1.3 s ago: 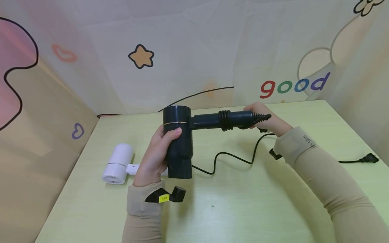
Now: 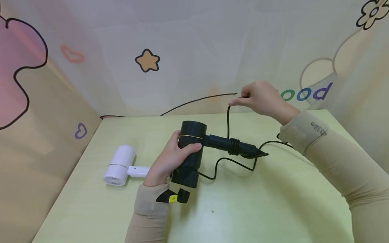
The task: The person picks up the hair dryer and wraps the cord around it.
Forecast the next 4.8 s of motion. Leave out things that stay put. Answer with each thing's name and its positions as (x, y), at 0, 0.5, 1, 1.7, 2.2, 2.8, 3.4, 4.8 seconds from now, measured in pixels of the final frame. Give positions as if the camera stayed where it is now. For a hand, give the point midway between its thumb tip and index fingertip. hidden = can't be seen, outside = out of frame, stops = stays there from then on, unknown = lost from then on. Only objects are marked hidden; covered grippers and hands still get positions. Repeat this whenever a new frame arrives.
black hair dryer: (199, 141) (196, 139) (192, 134) (185, 127) (183, 125) (178, 123) (174, 121) (182, 123)
left hand: (196, 136) (194, 135) (189, 131) (182, 127) (180, 126) (175, 125) (171, 124) (178, 125)
right hand: (237, 107) (231, 110) (225, 116) (232, 131) (232, 145) (227, 154) (223, 157) (222, 146)

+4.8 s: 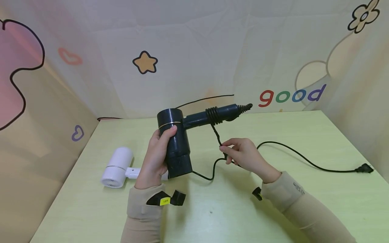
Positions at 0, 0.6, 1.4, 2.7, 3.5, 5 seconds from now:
black hair dryer: (180, 124) (185, 127) (197, 135) (206, 143) (200, 139) (197, 134)
left hand: (176, 126) (181, 128) (191, 134) (200, 139) (196, 135) (192, 131)
right hand: (220, 147) (222, 136) (231, 126) (239, 118) (234, 130) (222, 132)

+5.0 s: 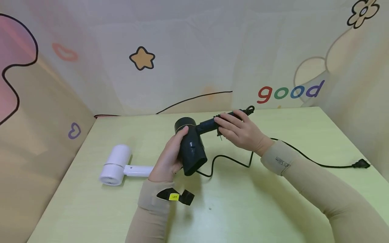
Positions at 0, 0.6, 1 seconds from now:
black hair dryer: (195, 132) (201, 131) (242, 102)
right hand: (221, 130) (228, 128) (254, 120)

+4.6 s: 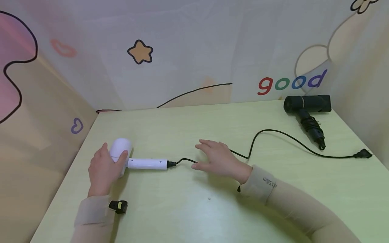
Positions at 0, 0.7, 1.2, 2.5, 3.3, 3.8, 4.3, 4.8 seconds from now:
white hair dryer: (126, 163) (127, 163) (127, 161) (169, 128) (173, 129) (175, 133) (175, 144) (179, 151)
left hand: (123, 146) (126, 150) (127, 151) (163, 125) (170, 124) (176, 124) (179, 133) (184, 139)
right hand: (197, 154) (195, 166) (196, 165) (205, 142) (193, 163) (200, 158) unknown

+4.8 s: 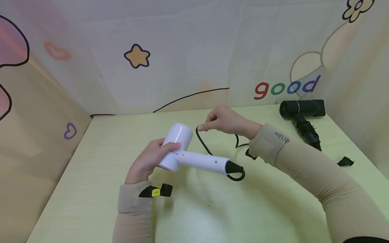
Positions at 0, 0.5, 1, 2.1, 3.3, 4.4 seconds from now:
white hair dryer: (177, 156) (181, 156) (175, 149) (158, 138) (158, 136) (151, 135)
left hand: (183, 144) (183, 145) (173, 139) (154, 131) (153, 128) (145, 125)
right hand: (206, 132) (204, 131) (204, 137) (190, 161) (193, 164) (205, 155)

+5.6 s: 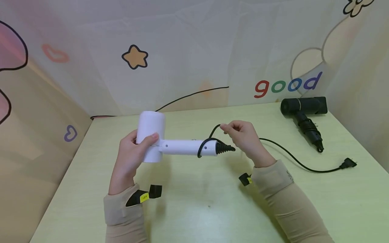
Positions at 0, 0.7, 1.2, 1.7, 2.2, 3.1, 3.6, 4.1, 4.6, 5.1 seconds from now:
white hair dryer: (159, 146) (165, 150) (169, 146) (167, 141) (164, 137) (154, 135) (153, 135) (154, 136) (146, 135) (156, 139)
left hand: (160, 132) (167, 136) (167, 133) (162, 129) (157, 127) (147, 126) (147, 126) (148, 126) (141, 126) (152, 128)
right hand: (222, 129) (229, 124) (225, 129) (219, 139) (211, 144) (199, 149) (202, 144) (203, 144) (205, 146) (215, 138)

